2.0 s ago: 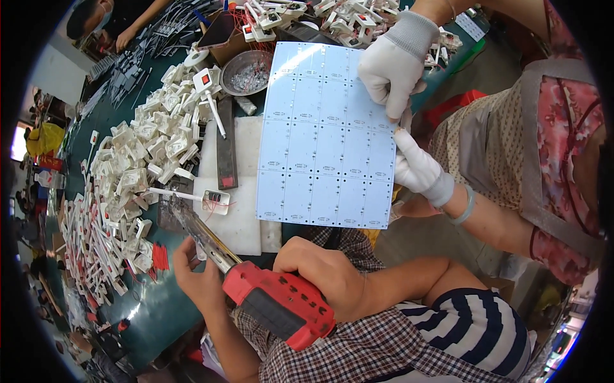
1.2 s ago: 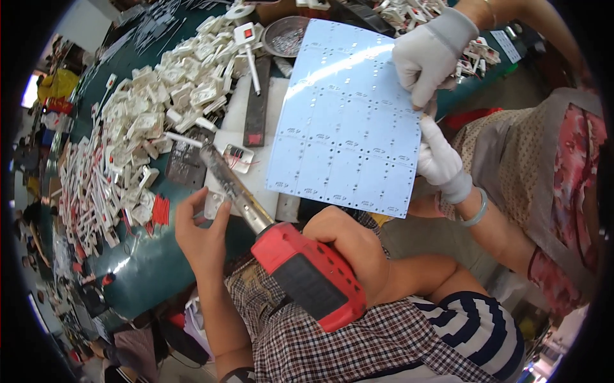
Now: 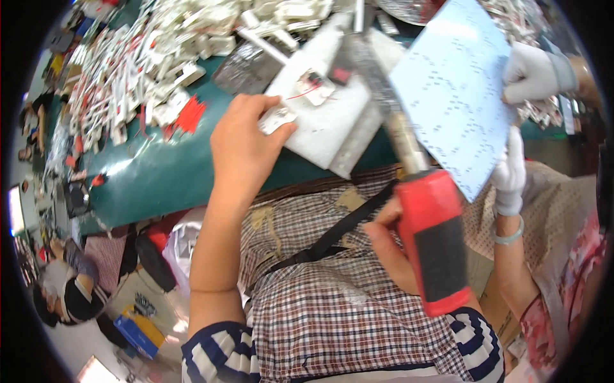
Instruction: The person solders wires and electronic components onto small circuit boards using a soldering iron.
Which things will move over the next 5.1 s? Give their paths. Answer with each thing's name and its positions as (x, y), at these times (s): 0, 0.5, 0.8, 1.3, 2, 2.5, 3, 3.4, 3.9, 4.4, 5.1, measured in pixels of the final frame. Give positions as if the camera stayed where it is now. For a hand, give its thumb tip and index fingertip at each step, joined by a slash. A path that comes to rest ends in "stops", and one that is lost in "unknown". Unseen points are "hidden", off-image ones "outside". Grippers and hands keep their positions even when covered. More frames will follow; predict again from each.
red soldering gun: (427, 215) (398, 264) (413, 268) (412, 275) (423, 264) (421, 267) (403, 261) (537, 151) (475, 80) (452, 85) (425, 209)
light blue circuit board panel: (456, 94) (456, 94) (459, 87) (454, 84) (454, 89) (455, 87) (423, 57) (283, 67) (268, 105) (261, 108) (236, 103)
left hand: (287, 127)/(273, 105) (390, 206)/(391, 160) (469, 164)/(464, 135) (458, 160)/(449, 122) (447, 165)/(440, 135) (456, 159)/(451, 131) (408, 144)/(394, 98) (230, 172)/(235, 116) (247, 262)/(254, 160) (278, 159)/(286, 136) (263, 147)/(269, 128)
right hand: (376, 223)/(394, 203) (372, 279)/(400, 245) (385, 289)/(420, 251) (408, 295)/(440, 249) (423, 272)/(451, 233) (422, 276)/(449, 244) (386, 257)/(413, 234) (447, 137)/(478, 126) (407, 98)/(439, 70) (403, 102)/(425, 79) (383, 237)/(386, 216)

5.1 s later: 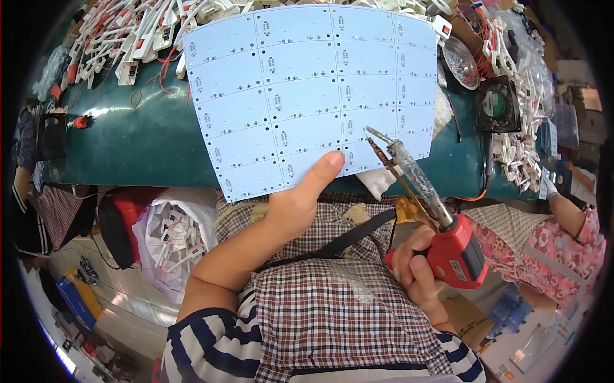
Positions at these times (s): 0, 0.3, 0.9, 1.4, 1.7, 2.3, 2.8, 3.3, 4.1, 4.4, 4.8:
red soldering gun: (451, 244) (445, 240) (443, 236) (448, 238) (442, 250) (437, 244) (441, 246) (455, 259) (476, 271) (508, 261) (528, 254)
light blue circuit board panel: (312, 96) (312, 96) (314, 95) (316, 91) (304, 88) (303, 86) (332, 87) (359, 90) (535, 173) (544, 156) (536, 147)
left hand: (335, 154)/(338, 136) (334, 154)/(337, 138) (334, 153)/(337, 137) (331, 153)/(335, 134) (324, 147)/(317, 116) (322, 142)/(315, 114) unknown
right hand: (414, 260)/(416, 244) (406, 253)/(411, 244) (406, 253)/(407, 239) (411, 251)/(413, 244) (404, 262)/(407, 246) (397, 258)/(400, 257) (405, 259)/(407, 254) (403, 265)/(407, 269) (454, 286)/(477, 262) (500, 264)/(504, 256) (522, 252)/(529, 240)

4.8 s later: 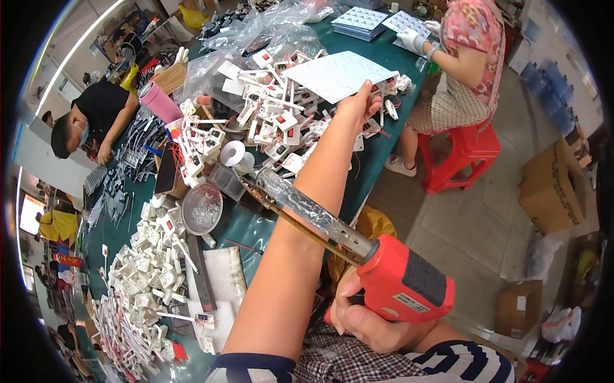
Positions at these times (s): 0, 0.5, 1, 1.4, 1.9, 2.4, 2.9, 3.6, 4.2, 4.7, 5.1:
red soldering gun: (391, 270) (386, 305) (310, 323) (255, 325) (240, 318) (240, 319) (232, 315) (212, 333) (210, 344) (285, 350) (280, 351)
light blue circuit board panel: (340, 75) (328, 81) (296, 95) stops
white switch housing with stem and red wires: (202, 321) (202, 321) (202, 321) (202, 321) (202, 321) (210, 315) (179, 329) (211, 362) (203, 347) (204, 341) (206, 339)
left hand: (371, 88)/(370, 91) (382, 139)/(375, 131) (196, 331)/(194, 323) (207, 333)/(200, 333) (188, 354)/(184, 352) (206, 317)/(195, 303) (184, 339)/(174, 323) (213, 361)/(207, 353) (206, 346)/(198, 344) (207, 341)/(199, 340) (210, 340)/(200, 340)
right hand: (344, 311)/(341, 287) (363, 323)/(353, 295) (303, 329)/(290, 305) (258, 338)/(251, 317) (247, 333)/(243, 313) (248, 335)/(244, 312) (238, 329)/(229, 308) (225, 355)/(211, 343) (226, 361)/(218, 335) (295, 367)/(289, 357) (290, 367)/(283, 355)

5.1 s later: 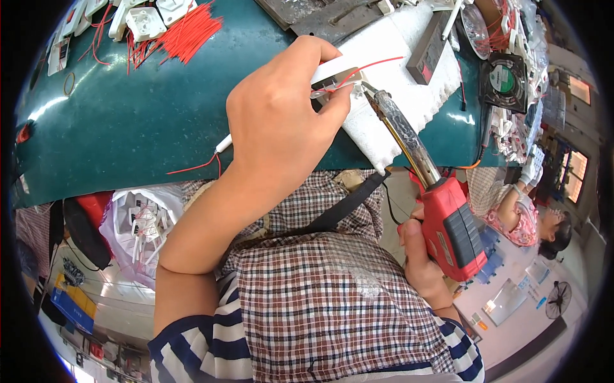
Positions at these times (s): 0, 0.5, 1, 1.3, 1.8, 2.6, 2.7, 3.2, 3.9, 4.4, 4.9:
red soldering gun: (446, 213) (442, 210) (443, 213) (445, 213) (445, 216) (465, 219) (489, 213) (504, 71) (435, 80) (503, 207) (468, 202)
white switch housing with stem and red wires: (332, 76) (334, 76) (336, 76) (339, 75) (338, 74) (335, 73) (335, 73) (331, 76) (314, 80) (326, 85) (329, 86)
right hand: (400, 227)/(408, 208) (395, 228)/(403, 212) (397, 230)/(405, 216) (398, 229)/(406, 214) (397, 229)/(405, 216) (412, 225)/(415, 220) (435, 209)/(440, 200) (397, 76)/(426, 42) (378, 109)/(414, 79) (468, 208)/(483, 182) (440, 204)/(450, 196)

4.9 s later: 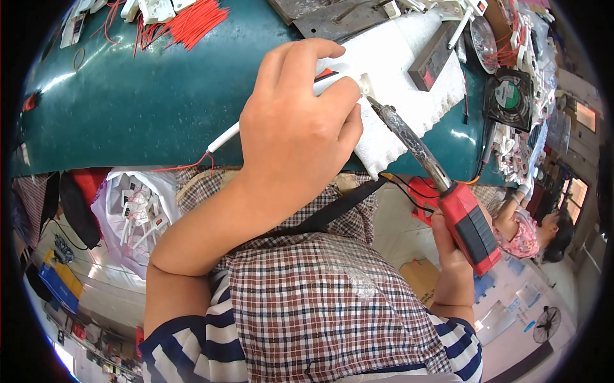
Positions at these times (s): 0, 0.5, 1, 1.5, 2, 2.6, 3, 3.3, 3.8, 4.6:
red soldering gun: (463, 213) (457, 206) (463, 216) (487, 223) (506, 221) (506, 218) (506, 200) (498, 219) (498, 214) (522, 235)
white switch housing with stem and red wires: (328, 79) (330, 78) (331, 79) (333, 79) (330, 96) (141, 207) (140, 196) hidden hidden hidden
small white square lamp housing: (364, 86) (367, 86) (368, 87) (369, 89) (371, 78) (143, 206) hidden hidden hidden hidden
right hand: (435, 214)/(445, 205) (437, 208)/(447, 201) (443, 218)/(453, 204) (450, 222)/(460, 213) (478, 214)/(491, 203) (476, 205)/(476, 198) (478, 201)/(477, 190) (471, 205)/(467, 208) (467, 207)/(469, 203) (495, 224)/(498, 216)

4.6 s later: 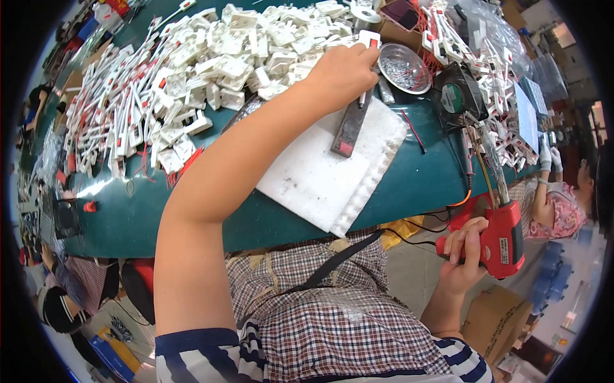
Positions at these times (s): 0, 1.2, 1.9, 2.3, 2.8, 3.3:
red soldering gun: (499, 230) (509, 222) (464, 171) (450, 159) (444, 158) (436, 165)
white stemmed housing with red switch: (369, 43) (191, 6) (157, 26) stops
heap of white plastic housings: (259, 53) (259, 53) (259, 53) (259, 53) (274, 59) (257, 57)
left hand: (359, 80)/(368, 80) (207, 22)/(195, 10) (98, 116)/(93, 112) (130, 80)/(124, 65) (281, 36)/(260, 23) (228, 91)/(219, 70)
right hand: (473, 232)/(472, 224) (491, 210)/(489, 203) (461, 172)/(450, 165) (457, 154)/(436, 154) (454, 164)/(455, 177) (342, 92)/(357, 87)

